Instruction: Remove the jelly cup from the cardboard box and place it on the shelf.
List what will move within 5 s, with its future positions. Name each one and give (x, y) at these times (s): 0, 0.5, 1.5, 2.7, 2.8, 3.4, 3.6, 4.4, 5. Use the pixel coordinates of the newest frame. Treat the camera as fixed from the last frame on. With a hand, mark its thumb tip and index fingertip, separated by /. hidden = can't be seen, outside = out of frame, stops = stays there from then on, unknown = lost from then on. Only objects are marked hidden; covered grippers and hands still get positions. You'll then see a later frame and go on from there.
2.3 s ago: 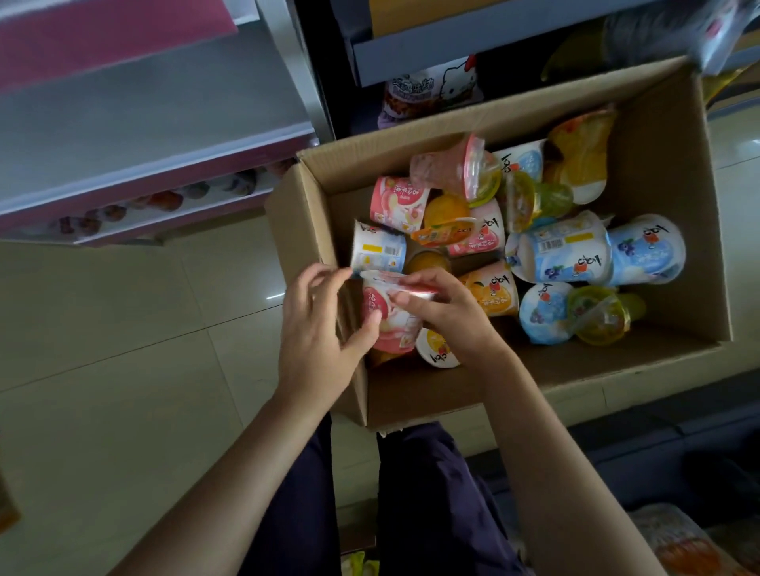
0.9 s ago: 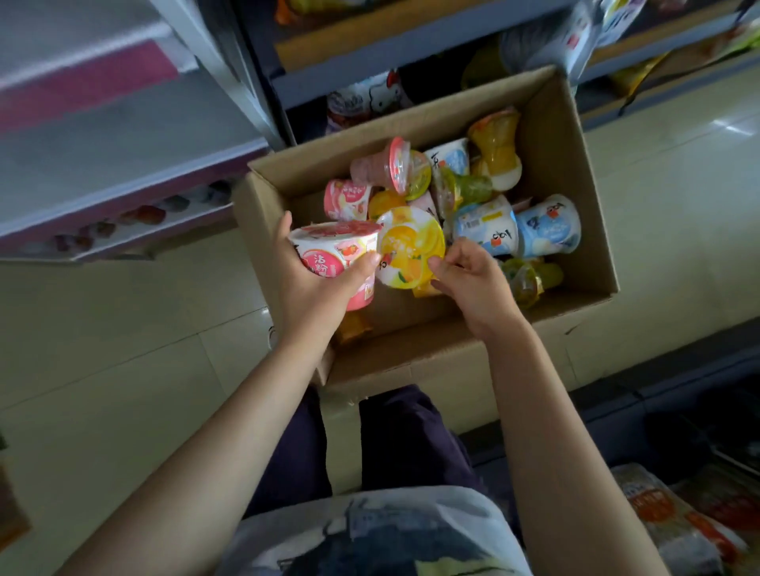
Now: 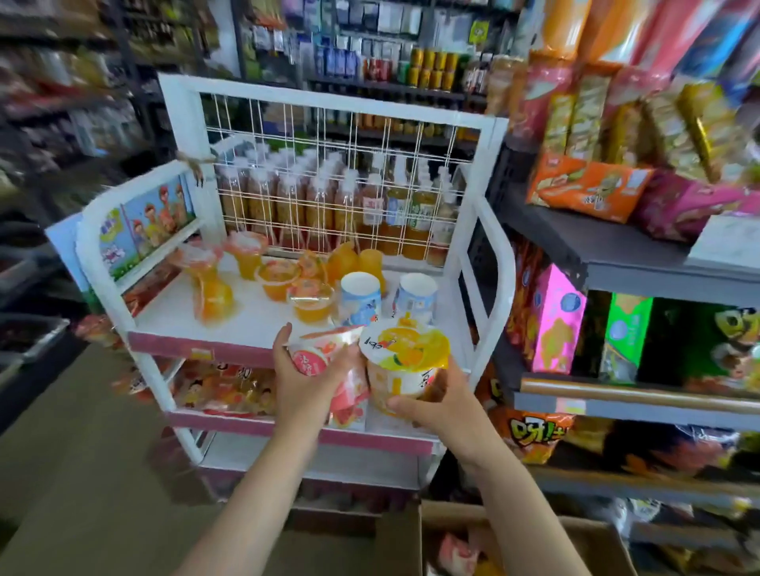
pink peach jelly cup: (329, 371) (323, 309) (370, 295) hidden hidden hidden hidden hidden hidden
yellow and white jelly cup: (404, 362) (401, 317) (423, 296) hidden hidden hidden hidden hidden hidden
left hand: (353, 344)/(295, 318) (349, 320)/(302, 275) (385, 303)/(363, 272) outside/(415, 547) outside/(414, 549) outside/(413, 550) (450, 575)/(439, 574) outside/(458, 574) outside/(453, 573)
right hand: (386, 405)/(407, 354) (398, 319)/(418, 321) (412, 314)/(433, 304) outside/(452, 574) outside/(448, 572) outside outside outside/(511, 574) outside

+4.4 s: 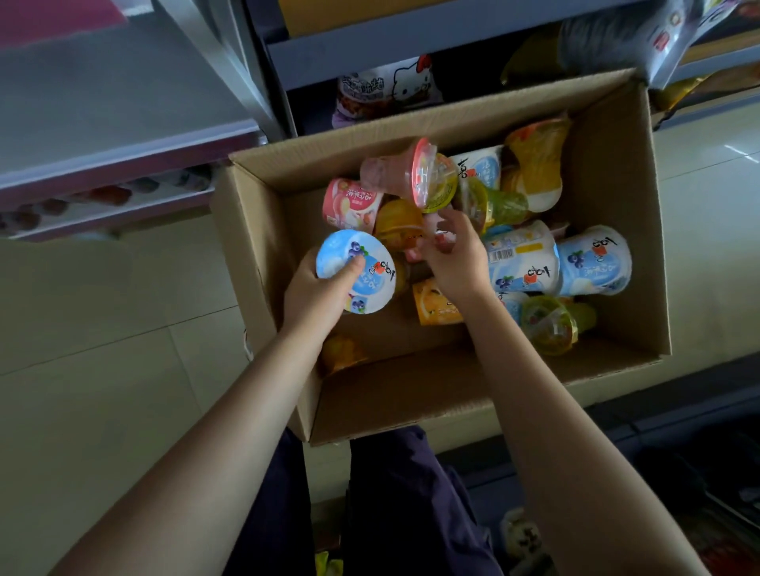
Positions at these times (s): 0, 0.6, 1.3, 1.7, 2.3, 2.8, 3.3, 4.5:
clear orange jelly cup: (400, 223) (395, 250) hidden hidden hidden hidden hidden hidden
right hand: (420, 240)/(436, 215) (406, 263)/(424, 276) unknown

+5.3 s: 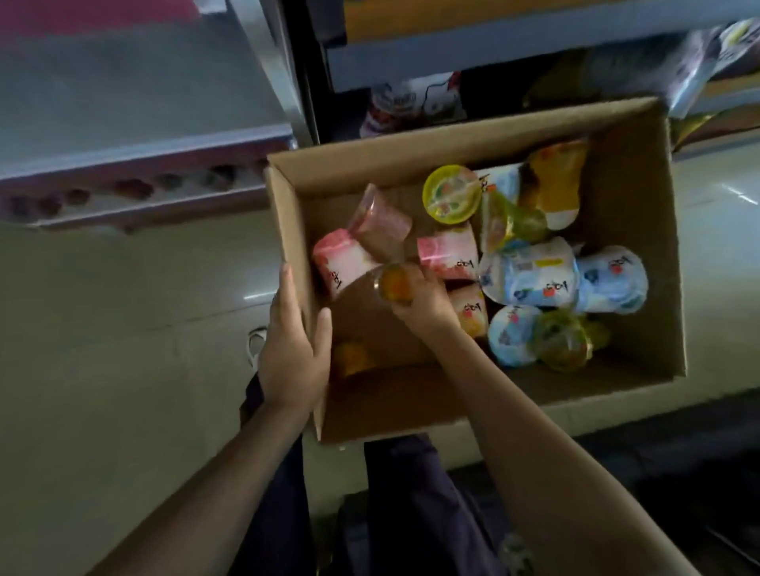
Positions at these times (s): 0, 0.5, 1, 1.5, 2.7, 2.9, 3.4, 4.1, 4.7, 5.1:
clear orange jelly cup: (397, 285) (398, 297) (309, 273) (257, 261) (94, 255) hidden hidden hidden hidden hidden
pink peach jelly cup: (344, 260) (344, 260) (344, 260) (344, 260) (273, 260) hidden hidden hidden hidden hidden
left hand: (325, 308)/(280, 263) (327, 307)/(279, 264) (312, 261)/(292, 238) (252, 254)/(267, 244) (94, 223)/(88, 210) unknown
right hand: (389, 306)/(403, 267) (385, 310)/(403, 272) (331, 283)/(326, 257) (296, 282)/(294, 253) (212, 237)/(277, 203) unknown

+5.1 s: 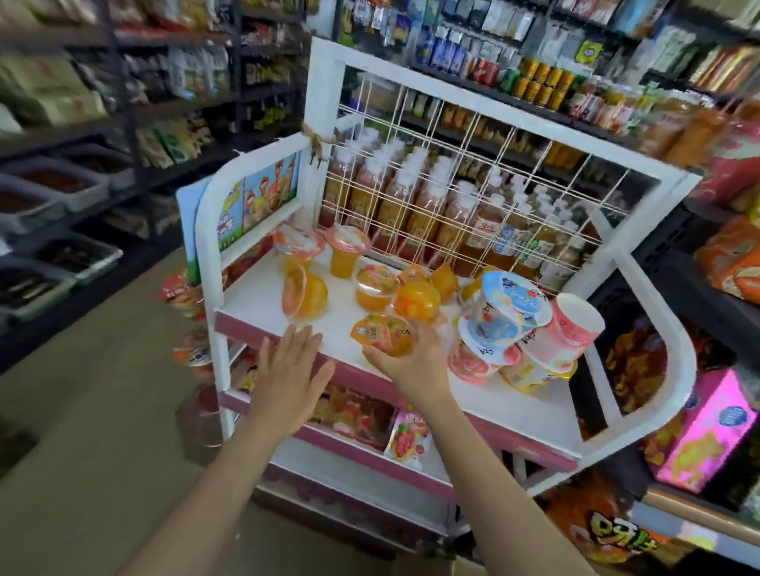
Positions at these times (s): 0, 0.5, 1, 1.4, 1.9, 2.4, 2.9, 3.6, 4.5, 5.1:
clear orange jelly cup: (384, 336) (357, 313) stops
clear orange jelly cup: outside outside outside outside outside outside outside outside (450, 529) (327, 374)
blue blueberry jelly cup: outside outside outside outside outside outside outside outside outside (414, 362)
left hand: (332, 357)/(319, 327) (323, 362)/(313, 324) (381, 417)/(373, 397) outside outside outside outside outside (473, 562)/(448, 508) (347, 371)/(334, 351)
right hand: (364, 347)/(401, 315) (345, 321)/(360, 300) (449, 473)/(462, 445) outside outside outside outside outside outside/(501, 551) (398, 359)/(437, 330)

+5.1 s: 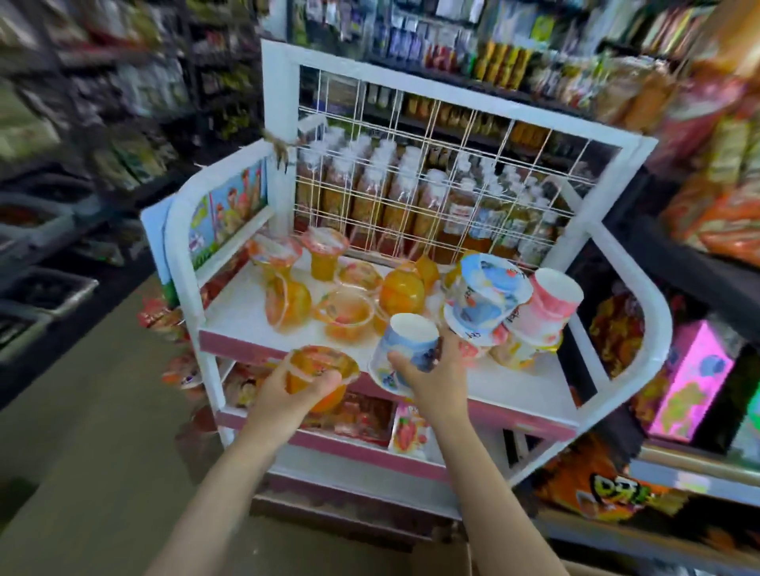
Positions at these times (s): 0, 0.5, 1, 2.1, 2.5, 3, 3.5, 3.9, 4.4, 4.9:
clear orange jelly cup: (319, 376) (320, 379) (333, 322) (347, 286) stops
blue blueberry jelly cup: (405, 353) (401, 331) (407, 337) stops
left hand: (338, 371)/(325, 353) (336, 369)/(319, 355) (345, 340)/(332, 307) (311, 367)/(300, 339) (409, 474)/(398, 456) outside outside outside outside outside
right hand: (389, 352)/(424, 318) (391, 339)/(425, 305) (356, 319)/(328, 329) (334, 303)/(344, 261) (480, 452)/(483, 442) outside outside outside outside outside

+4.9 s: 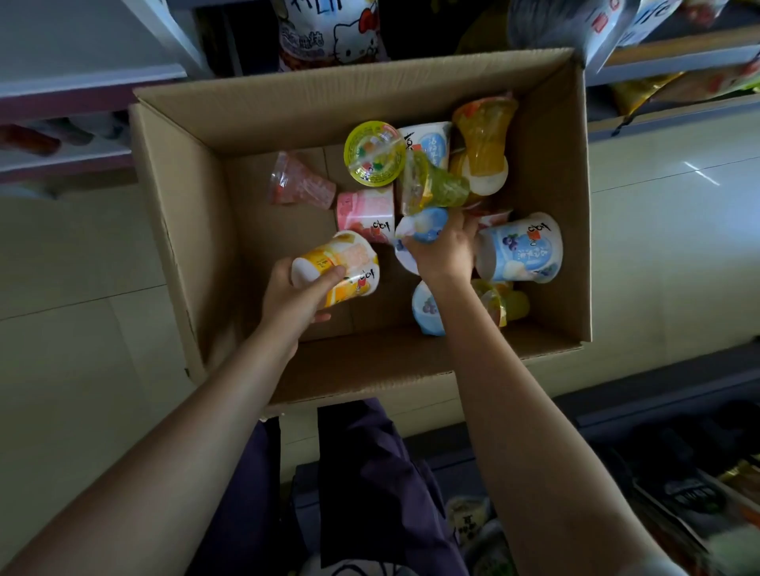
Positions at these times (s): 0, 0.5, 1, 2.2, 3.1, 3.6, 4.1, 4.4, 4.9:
yellow and white jelly cup: (336, 270) (313, 262) (305, 278) hidden hidden hidden hidden hidden hidden
blue blueberry jelly cup: (423, 236) (374, 278) (360, 283) hidden hidden hidden hidden hidden hidden
left hand: (341, 265)/(308, 258) (317, 257)/(281, 253) (307, 273)/(273, 270) unknown
right hand: (404, 237)/(450, 215) (387, 259)/(401, 265) (373, 279)/(397, 291) unknown

